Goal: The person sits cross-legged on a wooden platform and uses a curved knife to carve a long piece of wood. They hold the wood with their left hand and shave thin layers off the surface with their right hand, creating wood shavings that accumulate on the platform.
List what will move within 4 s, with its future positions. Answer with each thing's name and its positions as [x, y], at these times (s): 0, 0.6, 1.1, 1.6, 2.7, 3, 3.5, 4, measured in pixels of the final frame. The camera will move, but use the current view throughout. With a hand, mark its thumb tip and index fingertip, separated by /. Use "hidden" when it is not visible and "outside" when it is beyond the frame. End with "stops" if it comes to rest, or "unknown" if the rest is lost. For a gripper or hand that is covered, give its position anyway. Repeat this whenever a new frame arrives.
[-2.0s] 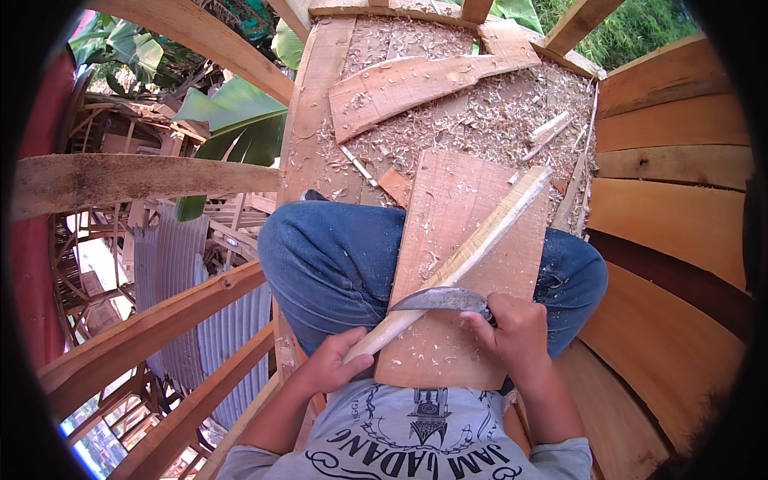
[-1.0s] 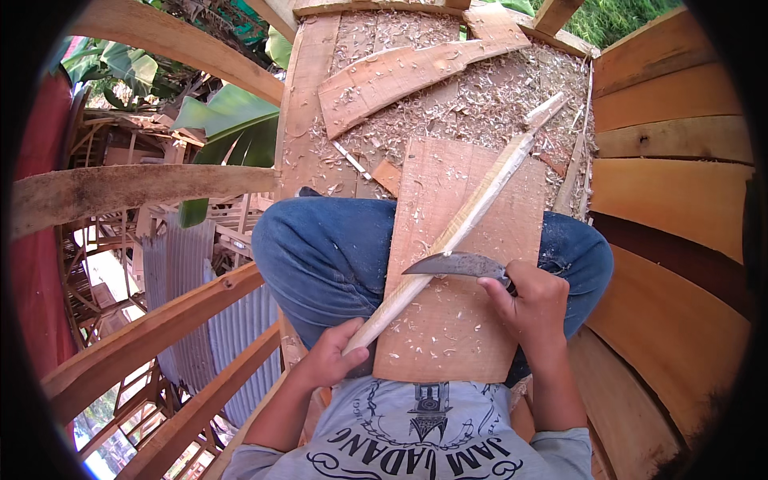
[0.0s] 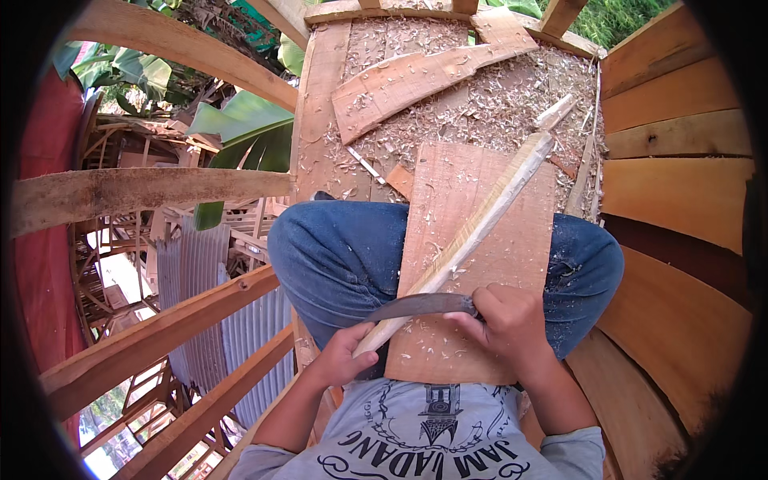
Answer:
long pale piece of wood: [457, 248] [455, 247] [453, 245] [449, 242] [451, 244] [446, 239] stops
curved knife with wooden handle: [449, 304] [443, 307] [477, 269] [449, 298] [474, 281] [446, 307] [477, 268] [475, 268]
left hand: [379, 353]/[378, 343] [377, 357]/[376, 344] [373, 358]/[381, 340] [362, 362]/[386, 332] [364, 365]/[385, 332] [364, 366]/[386, 330] [365, 367]/[386, 325] [367, 366]/[381, 336]
right hand: [456, 304]/[492, 306] [455, 302]/[491, 300] [476, 293]/[502, 287] [477, 340]/[473, 307] [492, 314]/[499, 290] [476, 335]/[476, 308] [490, 317]/[497, 292] [483, 320]/[494, 302]

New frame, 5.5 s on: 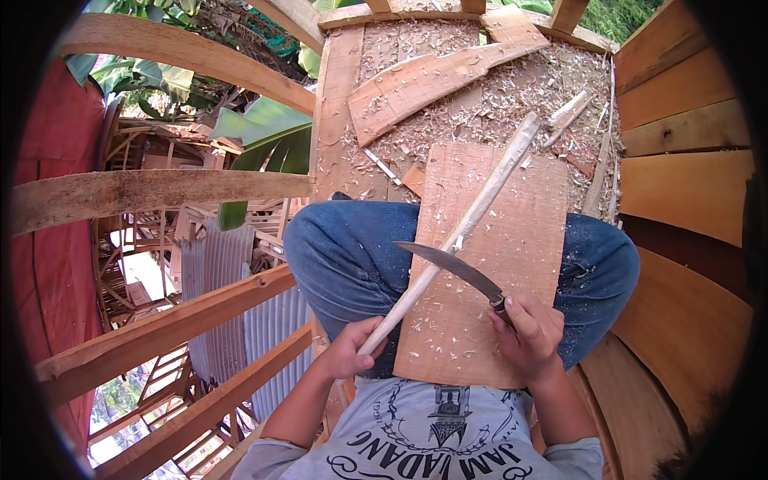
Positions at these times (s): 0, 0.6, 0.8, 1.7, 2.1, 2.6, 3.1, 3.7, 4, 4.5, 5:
curved knife with wooden handle: [475, 277] [444, 308] [490, 261] [440, 315] [486, 263] [473, 266] [486, 254] [465, 283] [445, 303] [475, 274] [493, 252]
right hand: [491, 313]/[509, 298] [480, 331]/[493, 313] [493, 315]/[510, 299] [479, 334]/[487, 314] [498, 310]/[516, 289] [489, 313]/[491, 287] [501, 311]/[496, 292] [487, 314]/[491, 286] [487, 324]/[482, 300] [489, 313]/[496, 288] [501, 308]/[501, 288]

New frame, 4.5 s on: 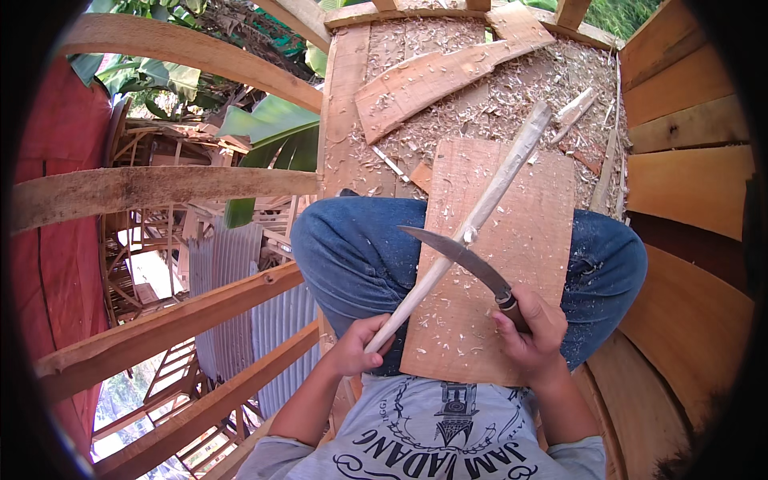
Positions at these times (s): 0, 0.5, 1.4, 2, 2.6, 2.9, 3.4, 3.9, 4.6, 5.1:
curved knife with wooden handle: [482, 270] [501, 248] [493, 256] [455, 300] [489, 264] [497, 248] [488, 261] [628, 211] [610, 218] [510, 240]
left hand: [378, 360]/[404, 328] [379, 359]/[405, 323] [382, 362]/[405, 325] [380, 362]/[406, 322] [383, 362]/[404, 325] [385, 361]/[407, 320] [383, 361]/[405, 326] [383, 363]/[405, 324] [386, 363]/[407, 324] [403, 349]/[404, 335]
right hand: [497, 310]/[504, 284] [508, 304]/[508, 284] [511, 310]/[509, 283] [487, 330]/[485, 305] [500, 320]/[500, 292] [510, 309]/[508, 287] [504, 308]/[509, 282] [615, 249]/[599, 232] [605, 263]/[592, 245] [521, 308]/[520, 285]

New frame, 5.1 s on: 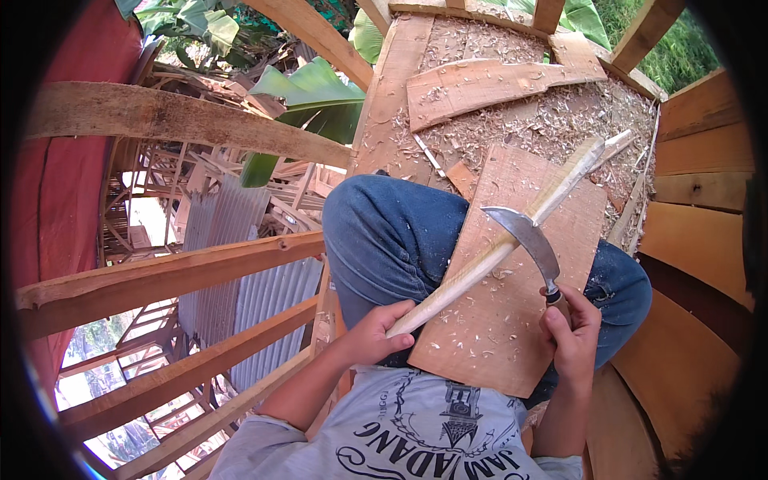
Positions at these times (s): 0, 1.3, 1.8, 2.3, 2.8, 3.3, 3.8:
long pale piece of wood: [506, 242] [523, 252] [523, 253] [522, 253] [524, 255] stops
curved knife with wooden handle: [541, 253] [530, 284] [581, 257] [518, 285] [560, 253] [526, 284] [528, 288]
right hand: [540, 319]/[540, 298] [550, 328]/[551, 305] [566, 315]/[574, 291] [527, 329]/[535, 309] [544, 316]/[551, 295] [535, 325]/[549, 302] [531, 326]/[542, 307]

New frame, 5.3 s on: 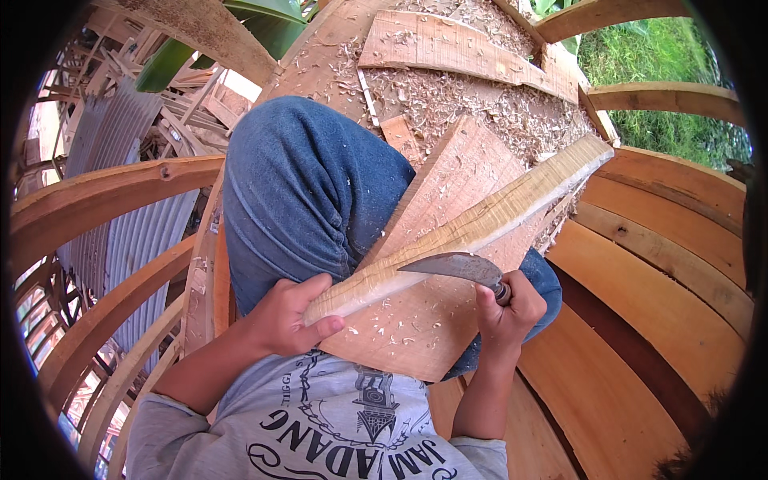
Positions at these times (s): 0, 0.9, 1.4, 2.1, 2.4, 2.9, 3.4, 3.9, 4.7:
long pale piece of wood: [466, 234] [468, 233] [467, 226] [461, 207] [458, 212] [468, 213] [449, 197] [458, 206] [438, 203]
curved knife with wooden handle: [475, 269] [533, 265] [635, 245] [456, 262] [583, 251] [581, 214] [435, 261] [436, 279] [423, 250]
left hand: [346, 325]/[320, 308] [345, 325]/[321, 308] [343, 329]/[318, 310] [347, 320]/[326, 307] [346, 319]/[324, 306] [350, 319]/[324, 308] [351, 313]/[326, 302] [348, 317]/[326, 304] [335, 315]/[335, 301]
right hand: [468, 281]/[499, 293] [519, 283]/[525, 298] [618, 254]/[591, 286] [472, 267]/[501, 285] [561, 262]/[553, 289] [555, 239]/[553, 270] [444, 271]/[480, 283] [448, 287]/[483, 296] [441, 258]/[475, 272]

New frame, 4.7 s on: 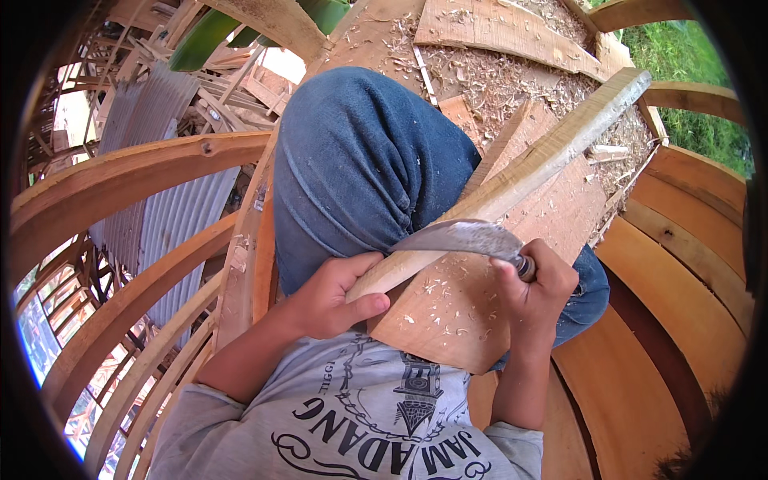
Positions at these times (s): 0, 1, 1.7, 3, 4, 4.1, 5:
long pale piece of wood: [504, 190] [497, 174] [491, 172] [481, 168] [485, 173] [481, 173] [489, 181]
curved knife with wooden handle: [485, 238] [547, 186] [460, 252] [524, 227] [536, 219] stops
left hand: [391, 302]/[390, 286] [384, 299]/[391, 274] [382, 302]/[384, 267] [367, 319]/[377, 276] [371, 325]/[383, 270] stops
right hand: [504, 248]/[534, 264] [536, 214]/[562, 238] [465, 264]/[510, 267] [532, 302]/[544, 265] [543, 289]/[556, 257] [538, 286]/[558, 257] [535, 284]/[561, 256]

